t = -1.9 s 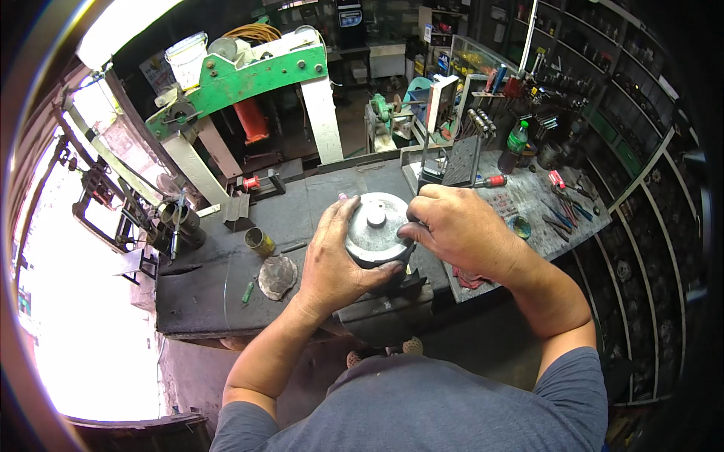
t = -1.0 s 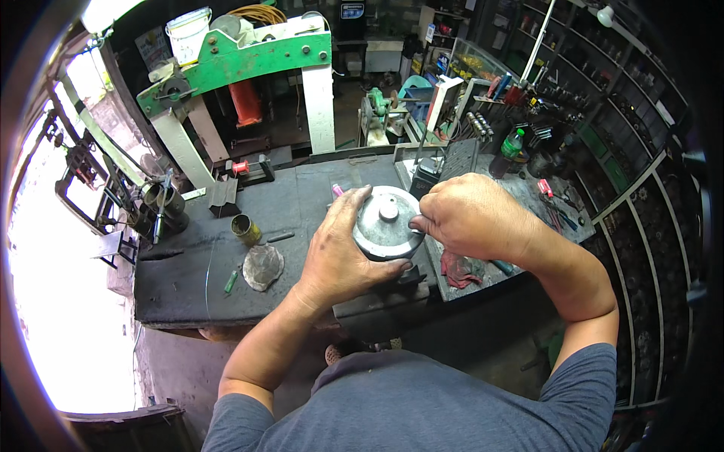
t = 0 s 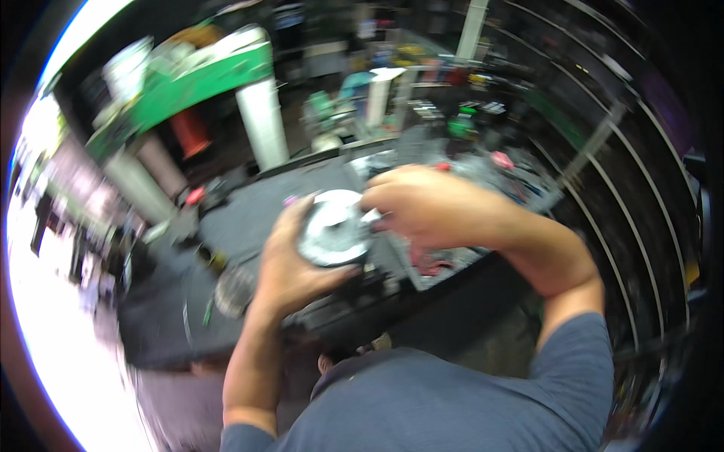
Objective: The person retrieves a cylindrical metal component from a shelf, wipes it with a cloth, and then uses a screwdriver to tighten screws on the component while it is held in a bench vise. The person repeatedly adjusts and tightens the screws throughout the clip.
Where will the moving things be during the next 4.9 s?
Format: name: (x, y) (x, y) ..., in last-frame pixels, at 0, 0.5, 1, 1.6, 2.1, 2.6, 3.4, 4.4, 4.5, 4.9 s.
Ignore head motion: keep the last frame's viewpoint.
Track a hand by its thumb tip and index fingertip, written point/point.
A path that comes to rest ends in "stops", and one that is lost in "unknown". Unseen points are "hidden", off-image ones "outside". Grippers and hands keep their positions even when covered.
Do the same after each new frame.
long dark through-bolt: hidden hidden hidden hidden hidden hidden hidden (412, 167) (365, 170) (315, 181)
through-bolt with silver hex head: (370, 217) (370, 224) (371, 230) stops
left hand: (357, 271)/(312, 197) (348, 274)/(302, 201) (350, 279)/(284, 192) (278, 381)/(253, 381) (322, 393)/(298, 397) (402, 398)/(381, 403) (425, 358)/(408, 367) (420, 413)/(405, 421) (428, 417)/(417, 425) (415, 421)/(410, 430)
right hand: (380, 232)/(370, 212) (369, 235)/(365, 227) (360, 236)/(370, 222) (359, 236)/(370, 222) (394, 239)/(403, 224) (504, 186)/(503, 183) (496, 162)/(496, 164) (446, 139)/(438, 132) (399, 132)/(386, 128) (332, 134)/(322, 141)

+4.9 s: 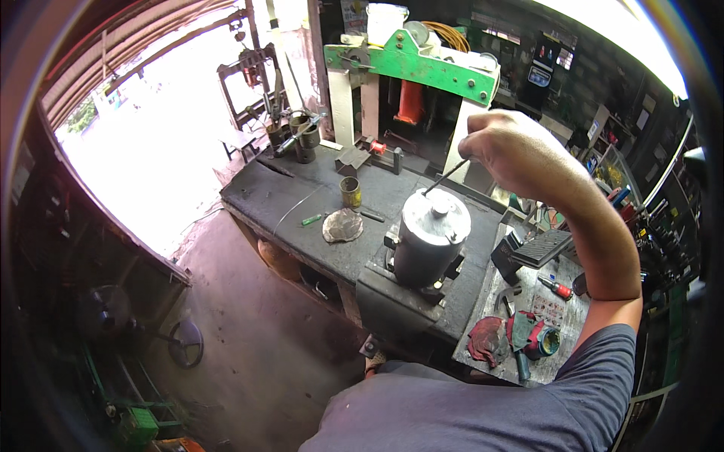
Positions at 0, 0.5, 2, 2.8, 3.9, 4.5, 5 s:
long dark through-bolt: (448, 174) (435, 165) (437, 202) hidden (450, 204) (439, 203) (437, 201)
through-bolt with silver hex head: (455, 237) (455, 237) hidden hidden (446, 217) (454, 220) (453, 232)
left hand: (328, 437)/(317, 438) (279, 342)/(271, 338) (307, 305)/(307, 304) (424, 261)/(449, 213) (449, 216)/(454, 199) (436, 206)/(441, 202) (431, 206)/(438, 200)
right hand: (480, 153)/(471, 153) (451, 164)/(439, 147) (436, 201)/(456, 207) (430, 201)/(452, 209) (475, 248)/(486, 240) (458, 247)/(475, 250) (453, 243)/(474, 253)

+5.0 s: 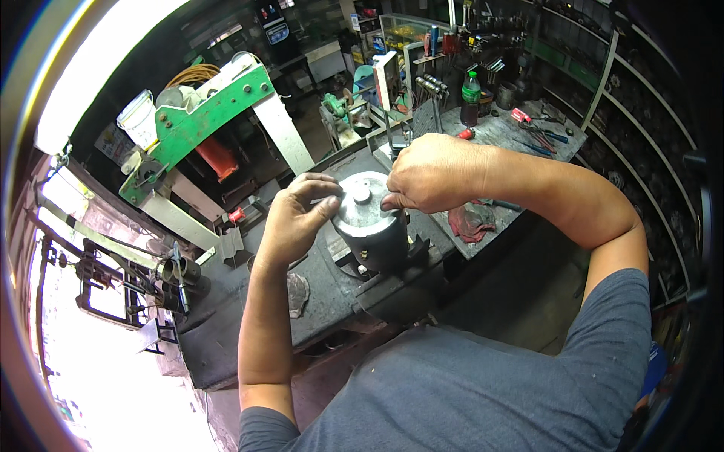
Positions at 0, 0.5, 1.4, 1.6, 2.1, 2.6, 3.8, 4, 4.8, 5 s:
long dark through-bolt: (340, 195) (337, 196) (338, 197) (335, 198) (339, 197) (329, 191) (275, 234) (268, 248) (273, 245) (275, 244)
through-bolt with silver hex head: (390, 199) (386, 200) (384, 200) (384, 200) (386, 195) (372, 203) hidden hidden hidden hidden
left hand: (342, 204)/(339, 193) (340, 201)/(333, 198) (339, 205)/(338, 193) (339, 203)/(333, 198) (340, 205)/(339, 196) (325, 196)/(322, 186) (272, 231)/(272, 231) (261, 245)/(261, 244) (227, 285)/(226, 292) (245, 284)/(249, 302)
right hand: (392, 205)/(409, 192) (388, 205)/(401, 193) (389, 202)/(399, 192) (389, 204)/(404, 196) (386, 204)/(406, 198) (386, 214)/(403, 212) (530, 230)/(528, 228) (525, 174)/(525, 172) (488, 80)/(487, 73) (484, 80)/(483, 76)

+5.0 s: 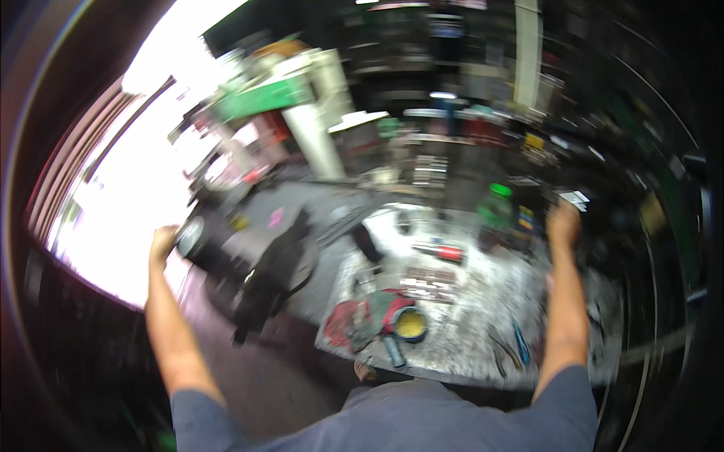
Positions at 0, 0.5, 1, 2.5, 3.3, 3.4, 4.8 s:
three-way metal socket wrench: (561, 203) (571, 194) (236, 254) (172, 237) (188, 228) (185, 232) (173, 307)
left hand: (180, 228)/(179, 236) (190, 224)/(191, 222) (198, 226)/(202, 221) (206, 254)/(208, 246) (209, 255)/(211, 246) (210, 255)/(212, 245) (174, 307)/(176, 306)
right hand: (556, 207)/(560, 201) (573, 194)/(567, 190) (244, 257)/(227, 256) (169, 225)/(167, 223) (186, 233)/(190, 224) (183, 237)/(187, 228) (170, 212)/(167, 207)

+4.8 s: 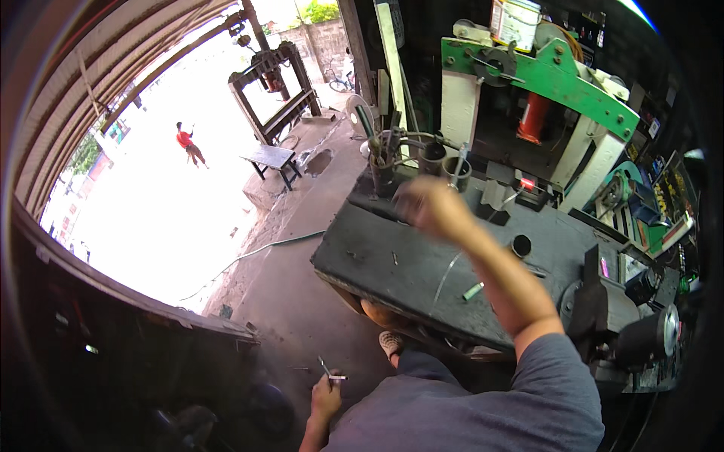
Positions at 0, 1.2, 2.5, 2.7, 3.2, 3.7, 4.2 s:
three-way metal socket wrench: (329, 375) (268, 318) outside hidden hidden hidden (654, 373)
left hand: (337, 378)/(335, 372) (281, 327)/(277, 327) (578, 445)/(609, 434) (647, 372)/(673, 338) (654, 355)/(669, 308) (653, 353)/(668, 309) (662, 354)/(659, 301)
right hand: (407, 208)/(398, 196) (455, 222)/(466, 211) outside unknown

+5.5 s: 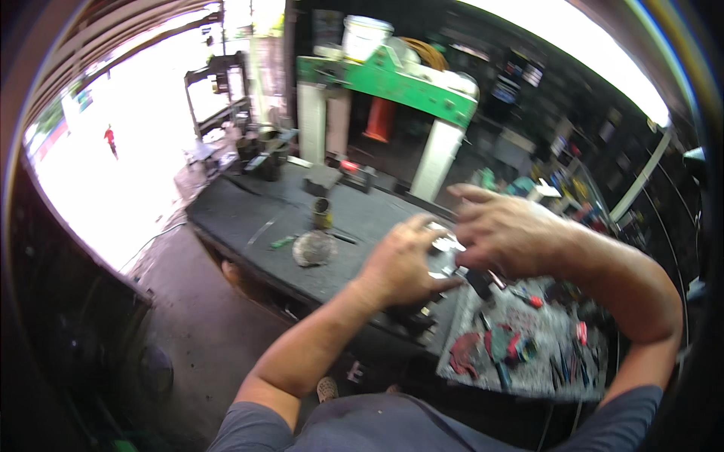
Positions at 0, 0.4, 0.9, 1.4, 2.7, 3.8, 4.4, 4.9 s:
three-way metal socket wrench: (473, 258) (474, 254) (473, 254) (474, 251) (457, 244) (463, 246) (470, 244) (475, 252)
right hand: (483, 266)/(474, 266) (464, 258)/(483, 256) (485, 264)/(479, 265) (472, 264)/(480, 254) (449, 246)/(468, 249) (450, 246)/(472, 248) (487, 262)/(476, 263) (465, 259)/(476, 245)

